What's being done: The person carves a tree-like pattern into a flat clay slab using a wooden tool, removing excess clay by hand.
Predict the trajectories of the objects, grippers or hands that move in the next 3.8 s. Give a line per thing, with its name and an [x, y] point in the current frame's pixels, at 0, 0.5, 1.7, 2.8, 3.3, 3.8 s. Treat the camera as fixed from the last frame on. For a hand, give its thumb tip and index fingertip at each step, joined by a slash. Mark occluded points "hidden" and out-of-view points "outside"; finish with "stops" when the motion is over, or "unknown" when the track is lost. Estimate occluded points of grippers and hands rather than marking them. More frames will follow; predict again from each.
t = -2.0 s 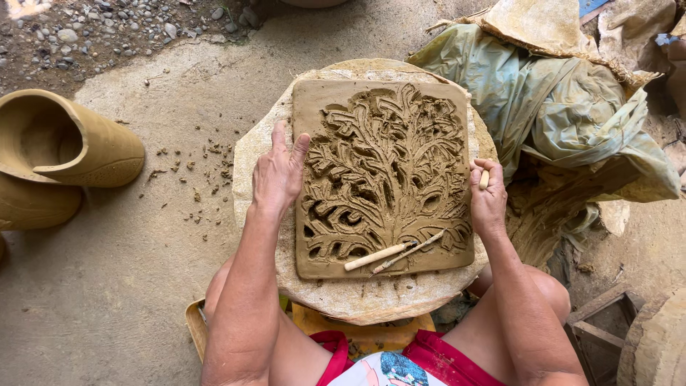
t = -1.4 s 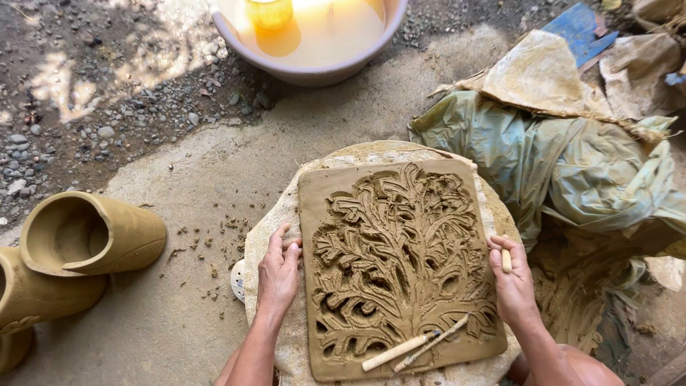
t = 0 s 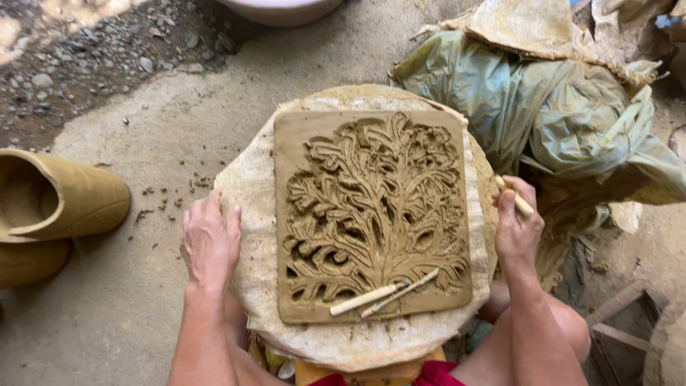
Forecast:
wooden-handled carving tool: [513, 197] [497, 212] [459, 228] [441, 219] [437, 222] [433, 221]
left hand: [238, 205]/[217, 189] [248, 202]/[225, 173] [234, 219]/[210, 186] [234, 218]/[215, 188] [243, 222]/[215, 184] [247, 232]/[219, 186]
right hand: [506, 190]/[502, 180] [478, 209]/[478, 204] [440, 228]/[438, 222] [423, 217]/[424, 212] [423, 217]/[421, 216] [418, 216]/[420, 216]

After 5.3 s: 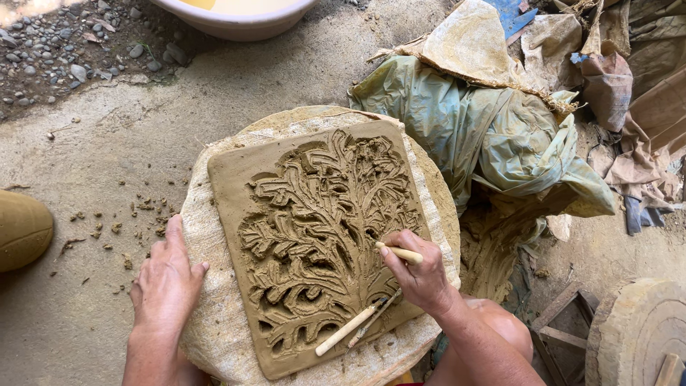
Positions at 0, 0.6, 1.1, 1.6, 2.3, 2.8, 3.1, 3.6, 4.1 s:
wooden-handled carving tool: [398, 252] [398, 252] [394, 253] [393, 255] [427, 254] [412, 261] [406, 265] [405, 254] [407, 248]
left hand: [203, 266]/[170, 218] [206, 270]/[170, 222] [209, 269]/[173, 222] [207, 269]/[171, 221] [205, 270]/[171, 223] [199, 276]/[162, 229] [200, 278]/[162, 232] [199, 284]/[165, 247] [193, 279]/[160, 252]
right hand: [384, 247]/[386, 249] [382, 248]/[384, 244] [379, 249]/[383, 247] [378, 250]/[381, 250] [408, 248]/[405, 248] [397, 256]/[399, 253] [393, 257]/[394, 259] [391, 249]/[389, 251] [396, 240]/[394, 244]

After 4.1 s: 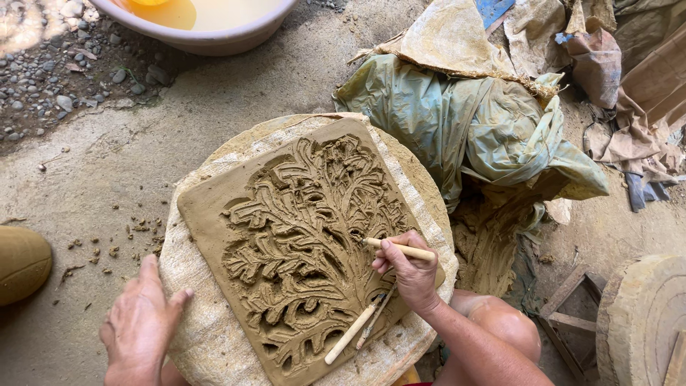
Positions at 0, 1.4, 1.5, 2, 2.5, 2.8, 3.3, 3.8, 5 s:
wooden-handled carving tool: [399, 249] [390, 249] [390, 250] [383, 252] [390, 244] [397, 244] [389, 238] [392, 237] [423, 308]
left hand: [188, 296]/[153, 273] [195, 303]/[165, 303] [198, 304]/[167, 307] [200, 312]/[174, 312] [203, 309]/[182, 328] [187, 298]/[165, 306] [207, 301]/[180, 324] [213, 300]/[181, 316] [330, 328]/[323, 324]
right hand: [387, 242]/[385, 246] [375, 246]/[376, 248] [373, 245]/[375, 248] [367, 249]/[368, 250] [377, 240]/[375, 241] [385, 237]/[385, 243] [375, 235]/[373, 235] [383, 235]/[381, 233] [416, 320]/[409, 310]

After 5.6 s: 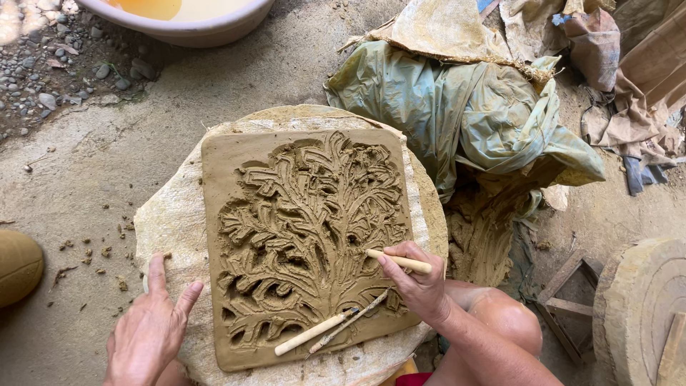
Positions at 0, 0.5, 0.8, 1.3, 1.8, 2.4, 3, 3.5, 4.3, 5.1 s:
wooden-handled carving tool: [398, 261] [391, 270] [385, 271] [377, 263] [380, 261] [367, 323] [386, 312] [432, 237] [423, 244] [402, 279]
square clay slab with carved tree pattern: [312, 247] [313, 249] [313, 249] [313, 249] [313, 249] [313, 249] [313, 249] [308, 247] [305, 234] [314, 242]
left hand: [196, 284]/[145, 256] [206, 286]/[150, 254] [205, 286]/[153, 254] [208, 281]/[150, 255] [186, 268]/[95, 233] [290, 302]/[286, 274] [287, 304]/[284, 295] [177, 304]/[151, 286] [150, 276]/[143, 259] [168, 258]/[133, 234]
right hand: [381, 257]/[381, 254] [376, 264]/[380, 266] [368, 266]/[371, 266] [360, 257]/[364, 260] [364, 256]/[368, 258] [351, 321]/[350, 315] [370, 324]/[366, 312] [414, 237]/[415, 224] [401, 247]/[401, 240] [379, 276]/[382, 273]

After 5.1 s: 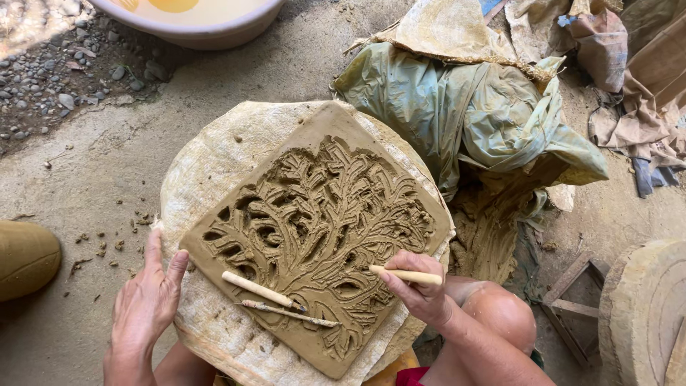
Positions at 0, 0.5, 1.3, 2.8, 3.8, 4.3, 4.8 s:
wooden-handled carving tool: [405, 274] [403, 273] [419, 288] [395, 290] [398, 274] [392, 283] [389, 289]
left hand: [177, 254]/[145, 232] [187, 241]/[141, 210] [318, 295]/[307, 272] [326, 273]/[327, 259] [337, 274]/[340, 267] [343, 274]/[345, 273] [344, 274]/[345, 271]
right hand: [382, 272]/[385, 268] [384, 275]/[381, 272] [398, 284]/[395, 282] [376, 285]/[381, 282] [382, 270]/[382, 272] [375, 279]/[375, 280] [373, 286]/[374, 283]

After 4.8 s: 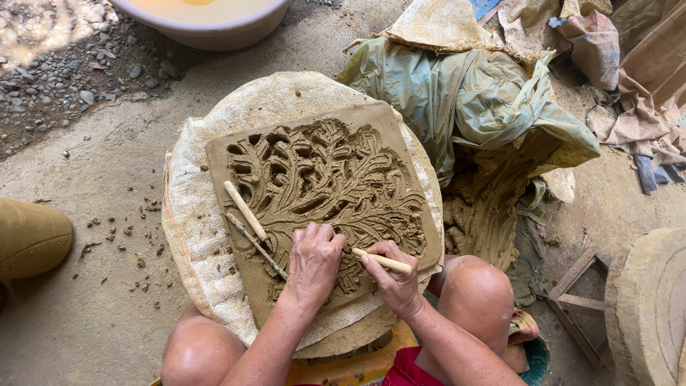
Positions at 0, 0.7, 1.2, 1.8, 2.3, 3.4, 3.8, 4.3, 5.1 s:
wooden-handled carving tool: [381, 259] [386, 257] [386, 241] [379, 236] [391, 239] [391, 270] [387, 269] [387, 261] [413, 262]
left hand: [338, 246]/[339, 244] [350, 260]/[349, 240] [312, 229]/[315, 222] [323, 238]/[319, 223] [344, 247]/[332, 226] [337, 272]/[333, 272] [316, 247]/[316, 240] [317, 245]/[315, 238] [334, 252]/[329, 254]
right hand: [365, 256]/[366, 254] [367, 254]/[370, 251] [374, 242]/[374, 245] [364, 239]/[364, 239] [372, 241]/[372, 243] [372, 262]/[377, 261] [369, 262]/[376, 263] [371, 256]/[374, 260] [394, 261]/[395, 255]

